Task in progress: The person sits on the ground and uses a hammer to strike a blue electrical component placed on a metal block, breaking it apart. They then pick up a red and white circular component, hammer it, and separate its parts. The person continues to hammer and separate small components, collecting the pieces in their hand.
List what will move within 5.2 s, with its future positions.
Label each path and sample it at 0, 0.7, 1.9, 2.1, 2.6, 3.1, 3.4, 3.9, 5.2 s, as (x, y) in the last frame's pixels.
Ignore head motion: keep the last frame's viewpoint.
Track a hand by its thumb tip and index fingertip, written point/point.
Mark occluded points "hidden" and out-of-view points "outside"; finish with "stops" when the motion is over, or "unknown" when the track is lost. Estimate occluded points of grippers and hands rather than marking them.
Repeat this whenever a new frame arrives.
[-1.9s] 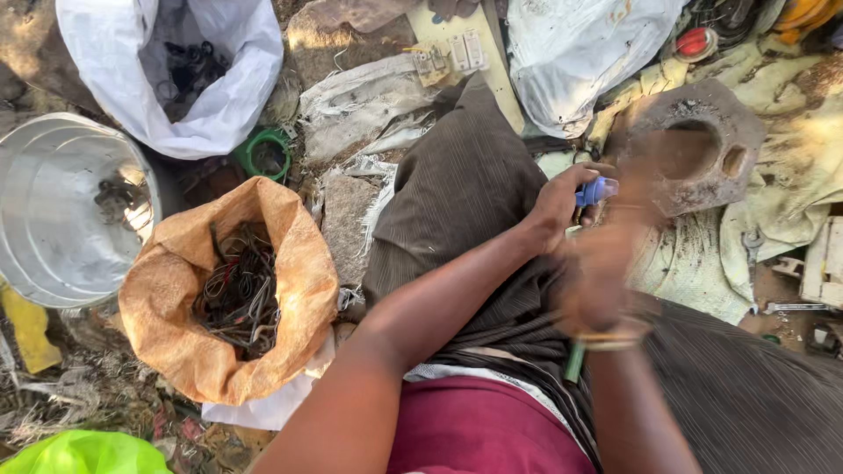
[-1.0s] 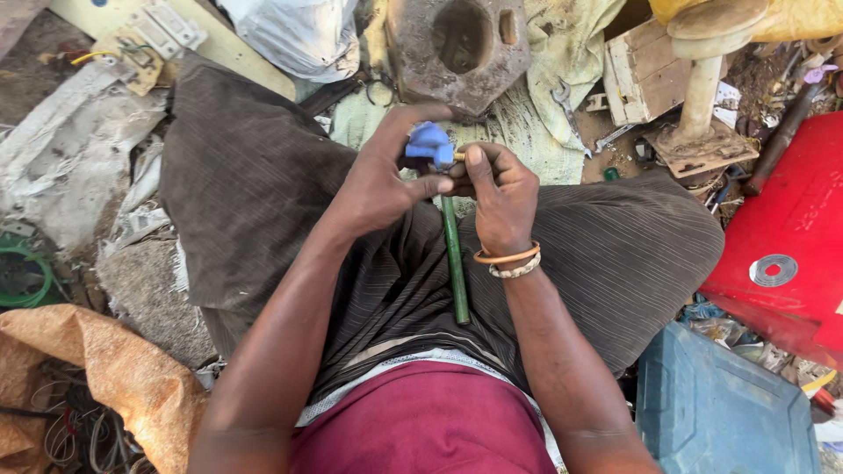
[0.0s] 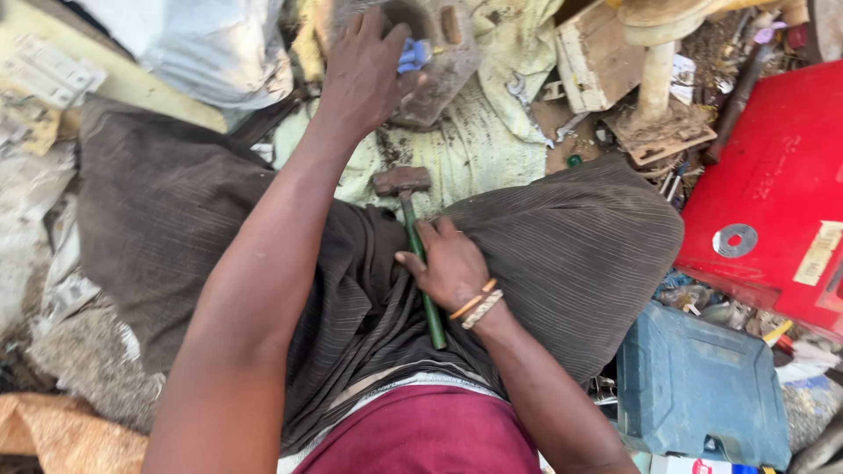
green-handled hammer: (416, 244) (422, 243) (560, 108) (464, 153) (456, 148) (487, 125) (471, 137) (461, 143) (567, 65)
blue plastic electrical component: (412, 55) (419, 81) (405, 89) (401, 95) (401, 101) (399, 105) (407, 100) (404, 96) (412, 85)
left hand: (415, 78)/(401, 39) (423, 101)/(407, 62) (404, 123)/(392, 74) (405, 123)/(393, 75) (406, 128)/(390, 80) (405, 125)/(386, 87) (404, 127)/(387, 89) (406, 125)/(387, 88) (414, 118)/(398, 76)
right hand: (399, 255)/(417, 222) (414, 231)/(407, 210) (520, 148)/(546, 101) (454, 136)/(477, 93) (450, 139)/(463, 105) (476, 122)/(493, 81) (472, 127)/(476, 100) (451, 156)/(467, 110) (539, 110)/(568, 60)

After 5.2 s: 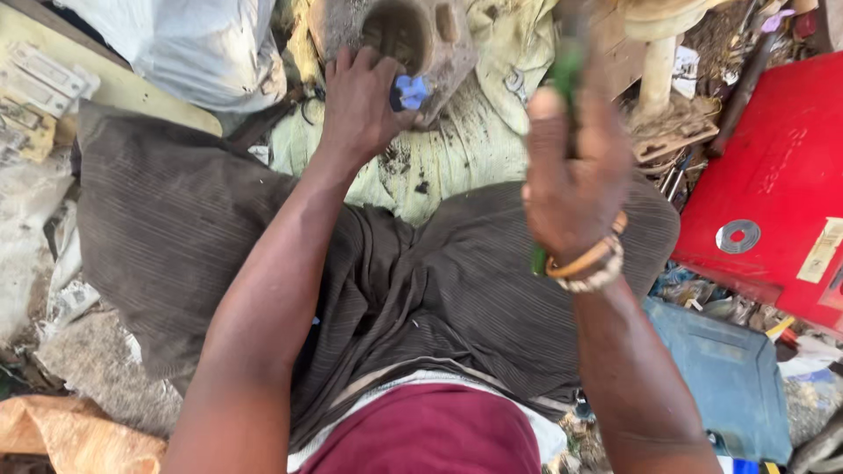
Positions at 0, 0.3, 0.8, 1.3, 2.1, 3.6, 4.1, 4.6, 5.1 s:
green-handled hammer: (564, 86) (457, 147) (453, 149) (496, 202) (447, 233) stops
blue plastic electrical component: (410, 92) (407, 94) (397, 106) (348, 36) (296, 20) (224, 214) (305, 300) (369, 367) (380, 354)
left hand: (413, 125)/(395, 84) (411, 124)/(396, 80) (413, 119)/(392, 72) (364, 45)/(356, 32) (317, 6)/(287, 6) (247, 205)/(235, 222) (318, 338)/(320, 328) (409, 356)/(402, 337) (406, 341)/(390, 321)
right hand: (537, 122)/(565, 71) (446, 146)/(457, 117) (446, 143)/(457, 113) (488, 162)/(477, 165) (415, 59)/(410, 53) (426, 288)/(435, 283) (441, 305)/(446, 292) (441, 317)/(436, 298) (428, 285)/(426, 271)

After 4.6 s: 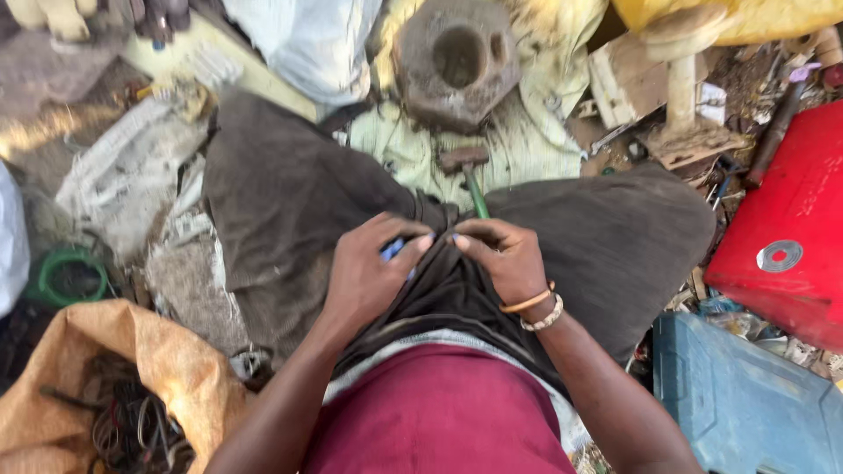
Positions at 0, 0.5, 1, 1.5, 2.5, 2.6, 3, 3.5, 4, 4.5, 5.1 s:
blue plastic electrical component: (394, 250) (404, 243) (285, 273) (350, 291) hidden hidden hidden hidden hidden hidden hidden
red and white circular component: outside outside outside outside outside outside outside outside outside outside (426, 82)
left hand: (426, 244)/(423, 233) (425, 233)/(415, 216) (296, 245)/(301, 244) (335, 298)/(353, 260) (291, 282)/(282, 271) (154, 346)/(125, 342) (340, 373)/(330, 351) (350, 372)/(347, 355) (378, 27)/(369, 27) outside (425, 94)/(400, 56)
right hand: (458, 244)/(455, 230) (452, 230)/(451, 224) outside (447, 181)/(452, 180) (366, 231)/(349, 222) (375, 230)/(359, 226) (448, 266)/(460, 260) (486, 302)/(481, 285) (468, 158)/(472, 151) (464, 147)/(466, 149) (468, 150)/(472, 143)

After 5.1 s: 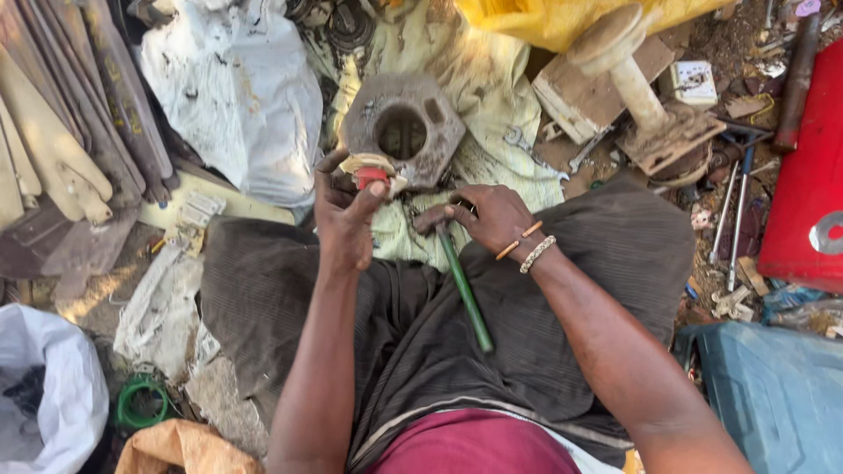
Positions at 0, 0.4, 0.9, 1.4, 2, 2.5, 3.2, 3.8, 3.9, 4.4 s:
green-handled hammer: (456, 270) (459, 265) (465, 256) (473, 255) (375, 182) (350, 147) (387, 163) (360, 146) (354, 151) (369, 114)
red and white circular component: (370, 174) (379, 208) (352, 181) (390, 157) (392, 155) (391, 156) (393, 167) (389, 158) stops
left hand: (377, 181)/(351, 152) (366, 217)/(367, 176) (369, 179)/(348, 158) (406, 167)/(388, 147) stops
right hand: (446, 210)/(452, 201) (448, 284)/(465, 258) (462, 267)/(472, 230) (466, 248)/(470, 253) (388, 189)/(406, 149) (378, 173)/(389, 127) (401, 170)/(411, 132) (386, 169)/(397, 126) (382, 170)/(393, 127) (405, 147)/(401, 102)

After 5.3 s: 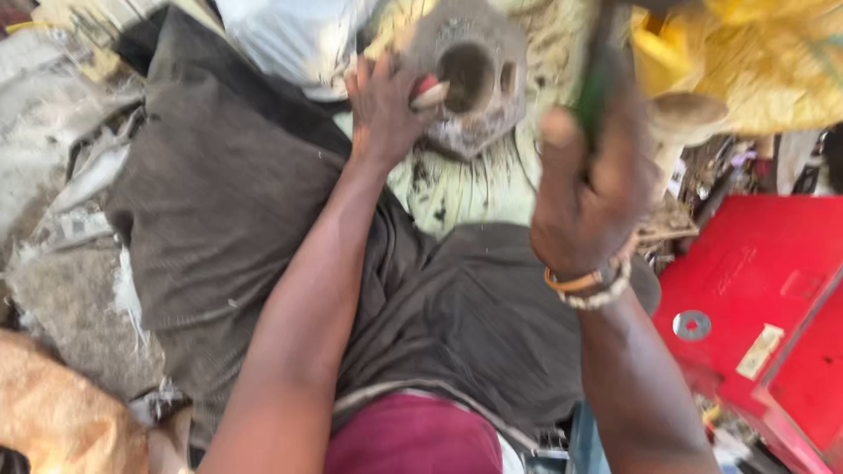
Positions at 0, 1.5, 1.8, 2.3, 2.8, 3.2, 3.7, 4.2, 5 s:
green-handled hammer: (595, 92) (653, 88) (598, 57) (542, 123) (452, 272) (462, 288) stops
red and white circular component: (428, 92) (433, 93) (440, 96) (436, 102) (426, 55) (372, 63) (348, 48) (353, 51) (366, 41)
left hand: (439, 115)/(429, 86) (443, 114)/(431, 85) (447, 121)/(429, 89) (446, 114)/(436, 78) (445, 78)/(424, 37) (391, 86)/(370, 30) (358, 60)/(349, 30) (364, 62)/(357, 36) (382, 61)/(366, 29)
right hand: (553, 153)/(590, 109) (567, 116)/(611, 66) (567, 106)/(598, 59) (525, 144)/(528, 116) (439, 254)/(442, 263) (496, 138)/(487, 130) (428, 107)/(447, 94) (436, 89)/(438, 100) (433, 106)/(449, 98)

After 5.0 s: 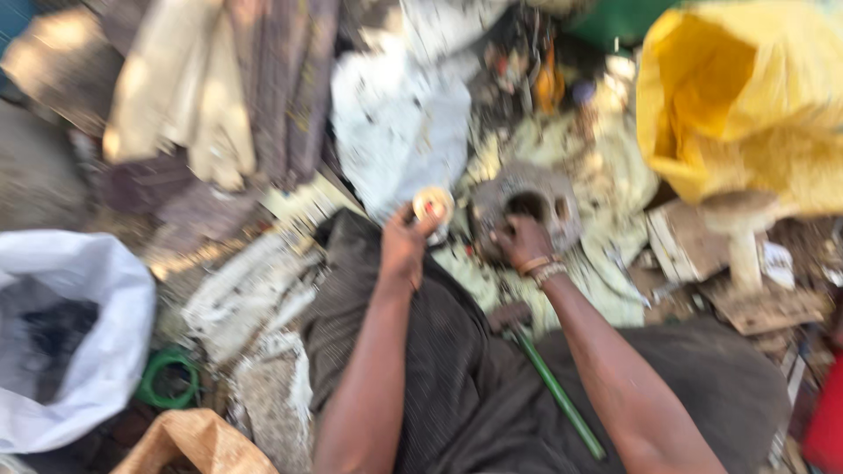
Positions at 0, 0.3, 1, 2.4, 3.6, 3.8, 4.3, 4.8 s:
red and white circular component: (432, 205) (434, 209) (451, 216) (492, 292) (480, 279) (481, 277) (492, 274) (455, 264)
left hand: (441, 213)/(432, 200) (441, 207)/(439, 201) (459, 224)/(457, 214) (479, 261)/(500, 269) (459, 252)/(489, 256) (462, 251)/(492, 253) (475, 253)/(494, 252) (444, 237)/(465, 241)
right hand: (492, 237)/(504, 230) (513, 228)/(511, 230) (509, 243)/(506, 241) (496, 310)/(509, 270) (506, 283)/(517, 262) (511, 279)/(512, 262) (518, 278)/(522, 259) (553, 270)/(562, 268)

